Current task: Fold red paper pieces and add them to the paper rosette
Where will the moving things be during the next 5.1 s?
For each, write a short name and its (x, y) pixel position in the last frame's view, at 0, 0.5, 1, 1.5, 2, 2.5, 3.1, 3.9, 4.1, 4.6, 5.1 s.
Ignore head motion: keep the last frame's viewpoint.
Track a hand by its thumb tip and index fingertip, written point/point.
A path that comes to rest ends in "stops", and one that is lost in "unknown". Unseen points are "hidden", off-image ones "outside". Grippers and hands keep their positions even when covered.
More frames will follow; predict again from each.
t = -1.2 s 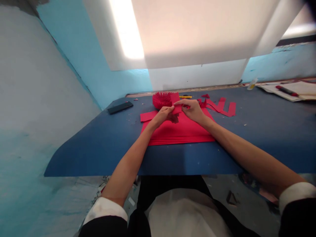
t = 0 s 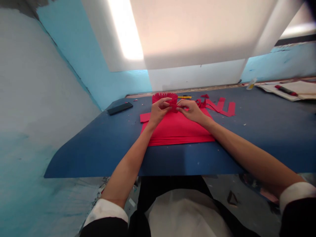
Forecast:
small red paper piece: (174, 105) (175, 108) (176, 110) (176, 108) (176, 106) (172, 99) (172, 104) (174, 103) (178, 101) (174, 102) (170, 98)
left hand: (174, 107)/(172, 101) (176, 108)/(174, 107) (177, 108)/(174, 109) (176, 107)/(175, 106) (176, 107)/(171, 106) (171, 97)/(170, 95) (169, 99)/(168, 102) (170, 98)/(170, 101) (177, 99)/(175, 98) (175, 96)/(170, 100) (165, 89)/(165, 98)
right hand: (175, 109)/(177, 112) (176, 108)/(178, 107) (176, 109)/(180, 110) (175, 103)/(181, 100) (174, 101)/(177, 103) (172, 92)/(173, 94) (171, 99)/(173, 103) (175, 98)/(177, 100) (180, 93)/(182, 98) (176, 99)/(169, 98) (176, 102)/(172, 94)

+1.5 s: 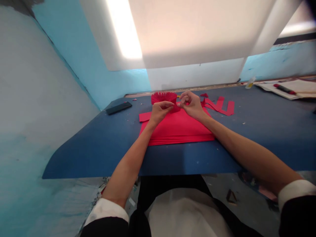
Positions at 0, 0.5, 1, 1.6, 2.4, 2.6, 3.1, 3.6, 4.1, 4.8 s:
small red paper piece: (176, 107) (175, 106) (172, 98) (171, 103) (173, 102) (177, 100) (173, 101) (169, 97) (172, 99) (173, 99)
left hand: (175, 106)/(174, 106) (176, 106)/(171, 105) (171, 96)/(170, 94) (168, 98)/(168, 101) (169, 97)/(169, 100) (177, 98)/(175, 97) (174, 95)/(170, 99) (165, 89)/(165, 97) (171, 87)/(168, 99) (175, 97)/(169, 96)
right hand: (175, 102)/(180, 99) (173, 100)/(176, 103) (171, 91)/(172, 93) (170, 98)/(172, 102) (175, 97)/(177, 99) (179, 92)/(182, 97) (176, 98)/(168, 97) (175, 101)/(171, 94) (172, 99)/(170, 95) (177, 96)/(173, 92)

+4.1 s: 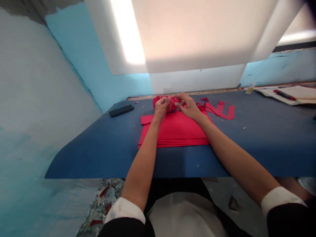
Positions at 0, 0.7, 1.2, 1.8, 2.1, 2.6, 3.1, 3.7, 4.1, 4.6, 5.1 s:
left hand: (172, 92)/(169, 103) (176, 101)/(171, 100) (170, 97)/(160, 97) (174, 100)/(172, 99) (178, 101)/(174, 100) (177, 102)/(173, 103) (177, 102)/(172, 103) (178, 103)/(168, 102) (176, 101)/(172, 102) (178, 101)/(173, 102) (178, 100)/(175, 102)
right hand: (173, 103)/(171, 99) (178, 100)/(174, 96) (182, 107)/(173, 105) (176, 103)/(176, 102) (175, 99)/(180, 102) (174, 100)/(180, 103) (174, 100)/(179, 103) (174, 102)/(179, 104) (173, 101)/(179, 103) (174, 99)/(180, 101) (177, 98)/(183, 100)

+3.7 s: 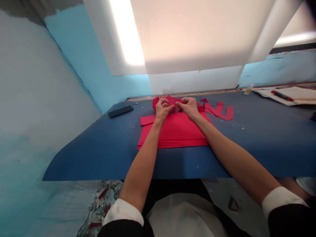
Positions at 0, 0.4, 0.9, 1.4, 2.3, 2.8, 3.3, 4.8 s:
left hand: (177, 104)/(168, 103) (175, 102)/(171, 103) (177, 102)/(172, 103) (177, 101)/(174, 103) (178, 101)/(172, 105) (179, 101)/(171, 105) (180, 100)/(172, 103) (168, 96)/(166, 99)
right hand: (173, 102)/(178, 105) (173, 102)/(178, 104) (174, 100)/(180, 102) (177, 99)/(182, 101) (176, 100)/(181, 101) (173, 100)/(180, 99) (172, 103)/(180, 98) (169, 107)/(172, 102)

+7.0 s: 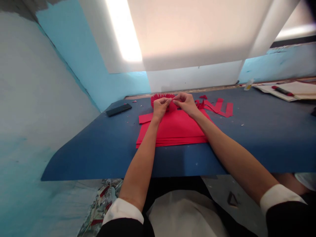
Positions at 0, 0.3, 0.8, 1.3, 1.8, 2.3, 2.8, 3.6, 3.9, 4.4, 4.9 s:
small red paper piece: (172, 105) (173, 105) (173, 106) (175, 104) (175, 104) (174, 104) (174, 104) (178, 105) (179, 105) (179, 105) (176, 99)
left hand: (174, 96)/(172, 102) (175, 97)/(172, 102) (175, 99)/(172, 102) (176, 99)/(172, 100) (175, 98)/(171, 100) (174, 98)/(171, 101) (173, 97)/(170, 101) (180, 102)/(176, 106) (182, 102)/(177, 109) (182, 103)/(177, 107) (176, 98)/(172, 103)
right hand: (170, 100)/(174, 101) (171, 97)/(176, 102) (171, 101)/(174, 102) (172, 98)/(174, 97) (173, 98)/(173, 98) (175, 100)/(174, 98) (172, 99)/(174, 97) (171, 97)/(180, 102) (172, 97)/(183, 102) (173, 94)/(181, 100) (178, 90)/(179, 92)

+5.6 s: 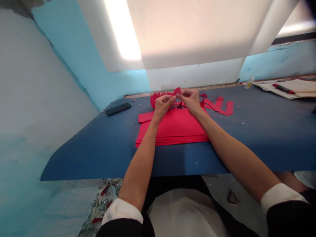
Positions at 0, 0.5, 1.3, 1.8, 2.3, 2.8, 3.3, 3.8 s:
small red paper piece: (176, 93) (178, 96) (175, 94) (173, 98) stops
left hand: (178, 93)/(174, 101) (179, 98)/(174, 104) (177, 94)/(172, 102) (172, 99)/(170, 98) (176, 97)/(171, 95) (178, 96)/(171, 98) (172, 93)/(165, 96) (172, 94)/(168, 98)
right hand: (172, 91)/(178, 96) (172, 94)/(178, 97) (173, 91)/(175, 94) (171, 101)/(174, 98) (172, 98)/(175, 94) (173, 97)/(176, 96) (170, 98)/(175, 93) (170, 99)/(174, 95)

